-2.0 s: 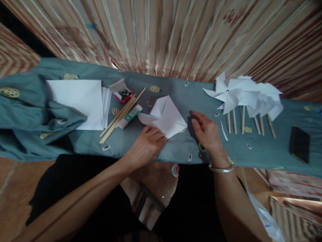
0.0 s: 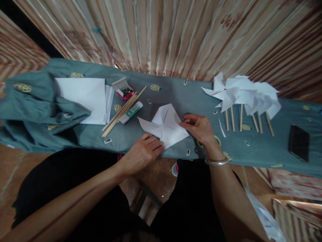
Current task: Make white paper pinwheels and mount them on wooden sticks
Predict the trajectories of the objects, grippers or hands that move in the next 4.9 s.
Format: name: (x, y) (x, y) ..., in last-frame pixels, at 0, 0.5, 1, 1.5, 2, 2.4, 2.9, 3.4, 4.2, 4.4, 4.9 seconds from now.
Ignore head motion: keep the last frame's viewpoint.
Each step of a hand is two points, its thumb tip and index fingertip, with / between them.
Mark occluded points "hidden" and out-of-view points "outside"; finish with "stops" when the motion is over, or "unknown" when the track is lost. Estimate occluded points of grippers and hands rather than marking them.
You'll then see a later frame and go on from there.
white paper pinwheel: (166, 126) (172, 122) (173, 125) (173, 126) (172, 125) (171, 124) stops
left hand: (161, 150)/(163, 150) (166, 151)/(168, 147) (173, 148)/(172, 145) (171, 145)/(170, 145) (171, 144)/(170, 143) (170, 144)/(170, 143) (169, 145)/(170, 144) (169, 144)/(170, 143) stops
right hand: (179, 123)/(181, 119) (188, 118)/(191, 116) (188, 130)/(191, 126) (192, 135)/(182, 131) (184, 140)/(182, 137) (176, 131)/(175, 132) (174, 130)/(173, 132) (174, 129)/(174, 132) (172, 128)/(172, 130) stops

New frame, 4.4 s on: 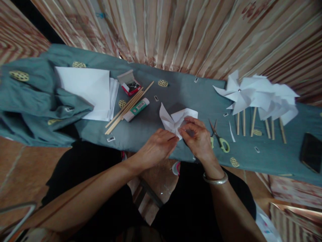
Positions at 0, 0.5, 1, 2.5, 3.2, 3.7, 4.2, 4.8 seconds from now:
right hand: (180, 129)/(179, 131) (180, 129)/(179, 130) (180, 128)/(176, 128) (181, 137)/(174, 128) (178, 138)/(172, 127) (182, 136)/(174, 127) (177, 136)/(173, 126) (192, 135)/(187, 119)

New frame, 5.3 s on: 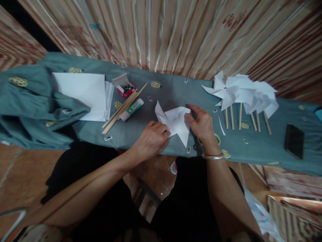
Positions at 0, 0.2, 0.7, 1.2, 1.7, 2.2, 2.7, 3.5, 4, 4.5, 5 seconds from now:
white paper pinwheel: (173, 122) (172, 120) (171, 120) (171, 120) (167, 118) (168, 117) (167, 115) (165, 112) stops
left hand: (168, 138)/(168, 137) (163, 132)/(164, 132) (159, 124)/(166, 121) (170, 138)/(168, 138) (156, 132)/(156, 132) (166, 135)/(166, 134) (165, 131)/(164, 132) (165, 132)/(165, 134) (164, 130)/(170, 124) (165, 131)/(168, 130) (164, 131)/(168, 130)
right hand: (187, 114)/(187, 105) (190, 115)/(189, 112) (190, 121)/(189, 122) (195, 119)/(187, 113) (194, 127)/(183, 124) (189, 130)/(180, 126) (188, 129)/(180, 125) (178, 121)/(175, 120) (171, 117)/(169, 116) (169, 117)/(169, 114) (169, 118)/(168, 117)

